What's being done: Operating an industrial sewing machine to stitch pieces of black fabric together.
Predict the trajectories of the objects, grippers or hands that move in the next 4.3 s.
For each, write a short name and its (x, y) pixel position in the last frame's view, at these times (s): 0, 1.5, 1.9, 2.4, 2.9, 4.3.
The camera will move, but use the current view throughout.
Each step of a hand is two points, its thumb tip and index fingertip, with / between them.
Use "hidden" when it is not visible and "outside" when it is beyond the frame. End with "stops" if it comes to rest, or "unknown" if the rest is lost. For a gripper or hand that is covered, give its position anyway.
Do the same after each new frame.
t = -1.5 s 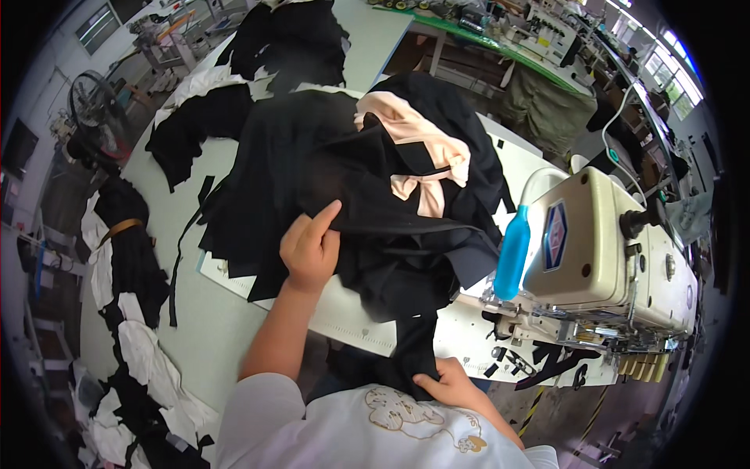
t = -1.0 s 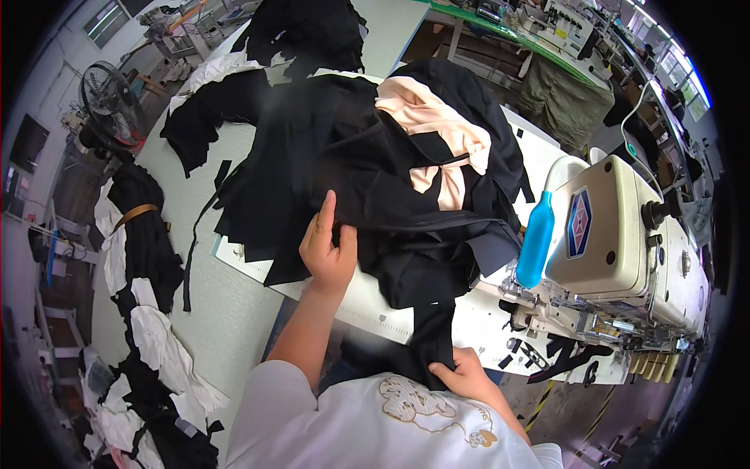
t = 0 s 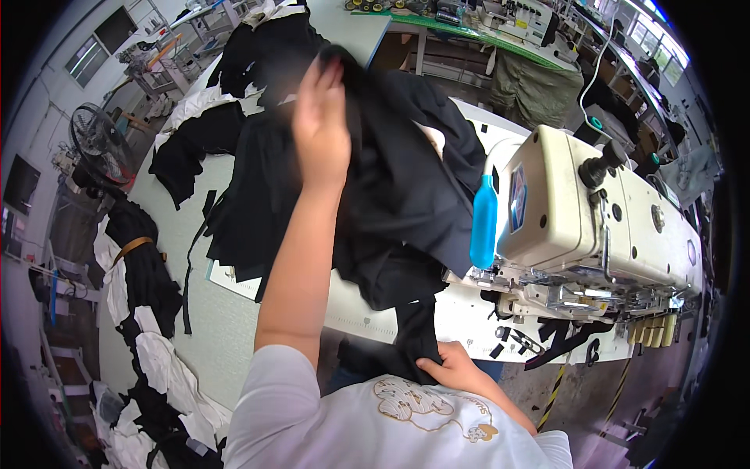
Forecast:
black fabric piece with folded edge: (415, 340) (420, 377) (417, 374) (408, 365) (383, 364) (378, 380)
large black fabric panel: (398, 170) (432, 185) stops
left hand: (332, 94)/(316, 69) (378, 355)/(386, 360) (381, 344)/(378, 343) (373, 331)/(358, 299) (231, 290)/(205, 262) (81, 299)/(76, 293)
right hand: (417, 363)/(415, 357) (430, 381)/(430, 362) (434, 354)/(427, 361) (430, 375)/(430, 375) (422, 375)/(420, 374) (463, 392)/(473, 396)

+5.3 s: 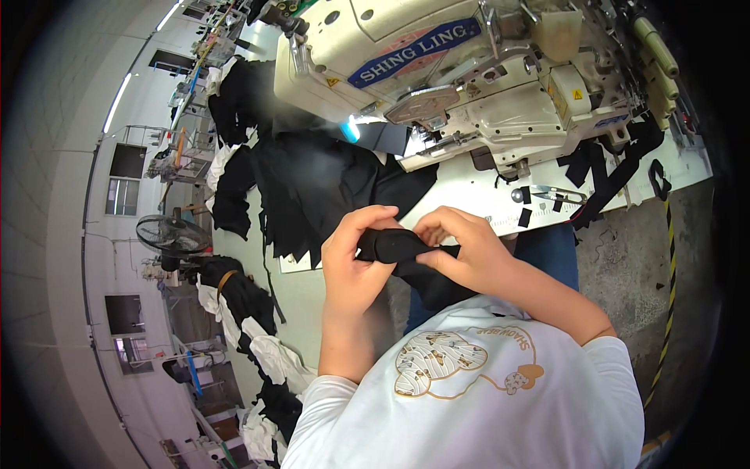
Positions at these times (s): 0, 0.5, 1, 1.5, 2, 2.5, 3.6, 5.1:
black fabric piece with folded edge: (420, 270) (396, 263) (381, 264) (391, 256) (401, 238) (415, 244) (422, 245) (435, 241)
left hand: (400, 245)/(387, 210) (364, 244)/(335, 208) (371, 244)/(364, 229) (357, 214)/(358, 211) (347, 175)/(374, 204) (391, 181)/(406, 191) (398, 184)/(412, 182) (430, 167)/(424, 162)
right hand: (419, 268)/(419, 234) (421, 248)/(415, 240) (396, 251)/(383, 229) (382, 225)/(377, 218) (398, 210)/(405, 185) (414, 208)/(419, 195) (413, 202)/(429, 190) (434, 177)/(428, 170)

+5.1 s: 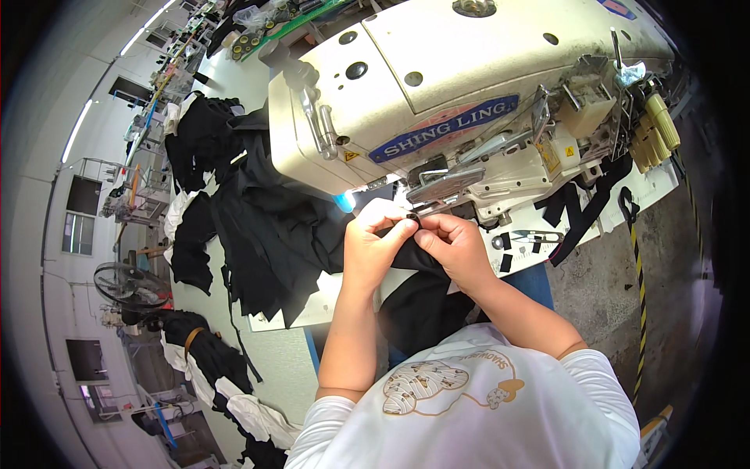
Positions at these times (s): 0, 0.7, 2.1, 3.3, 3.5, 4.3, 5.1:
left hand: (413, 224)/(406, 219) (408, 215)/(402, 204) (437, 226)/(414, 204) (438, 249)/(416, 212) (438, 248)/(415, 211) (442, 258)/(416, 210) (443, 249)/(416, 203)
right hand: (416, 233)/(408, 225) (418, 223)/(413, 230) (423, 209)/(416, 220) (424, 216)/(419, 223) (424, 216)/(420, 222) (425, 222)/(421, 232) (426, 213)/(419, 219)

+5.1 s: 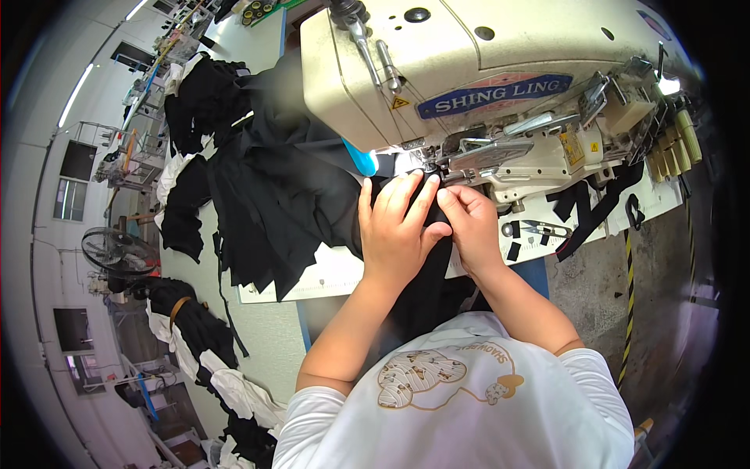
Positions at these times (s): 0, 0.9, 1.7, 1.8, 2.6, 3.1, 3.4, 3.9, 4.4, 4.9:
black fabric piece with folded edge: (427, 291) (424, 280) (429, 265) (431, 265) (423, 257) (410, 259) (442, 279) (438, 282) stops
left hand: (457, 228)/(432, 178) (422, 223)/(408, 186) (400, 235)/(415, 215) (403, 237)/(417, 216) (398, 229)/(407, 205) (373, 210)/(360, 176) (436, 230)/(433, 197) (453, 241)/(440, 193) (453, 239)/(440, 192) (445, 233)/(437, 185)
right hand: (440, 190)/(431, 196) (434, 203)/(426, 205) (457, 259)/(448, 233) (456, 234)/(450, 206) (443, 212)/(439, 224) (428, 217)/(427, 223) (438, 218)/(433, 219) (442, 222)/(434, 219) (441, 217)/(434, 215) (439, 209)/(431, 210)

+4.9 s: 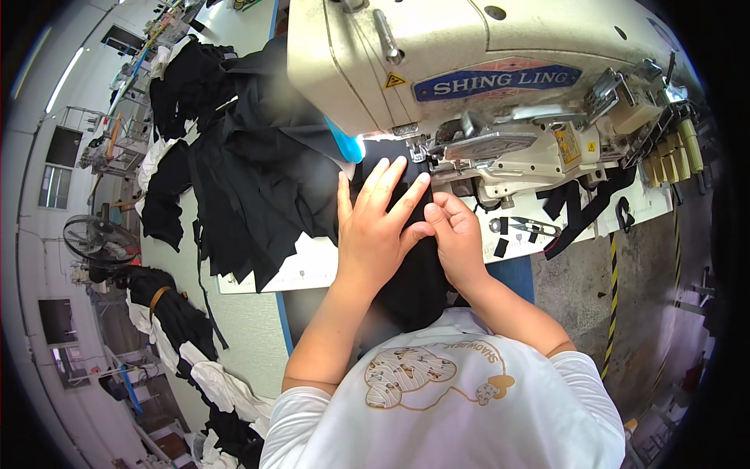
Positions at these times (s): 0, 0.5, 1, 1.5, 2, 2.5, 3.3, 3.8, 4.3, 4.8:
black fabric piece with folded edge: (420, 274) (417, 277) (416, 266) (418, 271) (385, 220) (407, 267) (406, 250) (417, 267) stops
left hand: (431, 227)/(425, 176) (433, 236)/(427, 182) (420, 232)/(407, 184) (434, 228)/(414, 177) (358, 183)/(395, 172) (398, 217)/(403, 170) (408, 216)/(399, 177) (439, 241)/(422, 181) (438, 236)/(421, 176) (436, 232)/(423, 174)
right hand: (426, 201)/(417, 202) (428, 202)/(423, 209) (435, 205)/(431, 205) (428, 204)/(423, 200) (365, 233)/(385, 189) (408, 218)/(406, 207) (417, 200)/(416, 209) (427, 209)/(425, 220) (429, 203)/(424, 214) (430, 195)/(423, 204)

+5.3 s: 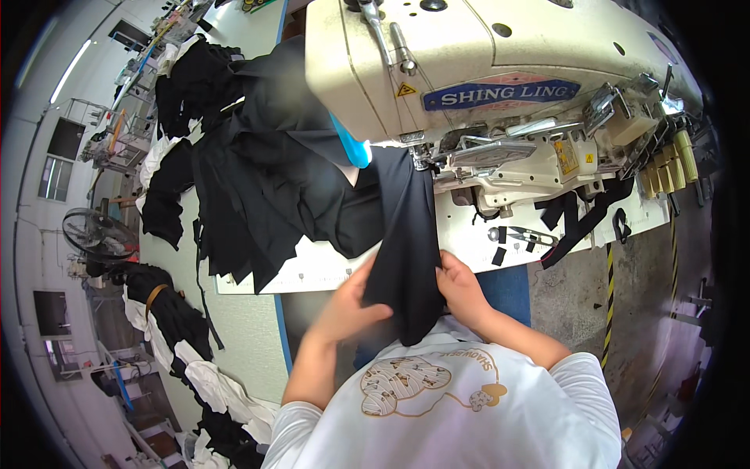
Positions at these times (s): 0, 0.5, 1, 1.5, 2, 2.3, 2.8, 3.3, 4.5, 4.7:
black fabric piece with folded edge: (408, 244) (365, 239) (356, 238) (347, 237) (347, 236) (349, 237) (388, 272) (385, 264) (412, 251) (415, 241)
left hand: (383, 311)/(372, 243) (404, 296)/(398, 256) (342, 267)/(352, 251) (340, 269)/(355, 265) (356, 262)/(346, 250) (381, 274)/(370, 268) (412, 201)/(424, 175) (403, 167)/(413, 155) (416, 207)/(427, 192) (422, 200)/(427, 195)
right hand: (425, 270)/(412, 260) (390, 346)/(381, 329) (427, 224)/(412, 219) (396, 223)/(388, 216) (390, 228)/(388, 222) (401, 244)/(397, 234) (441, 213)/(433, 209) (444, 178)/(437, 172) (435, 252)/(435, 244) (438, 253)/(438, 245)

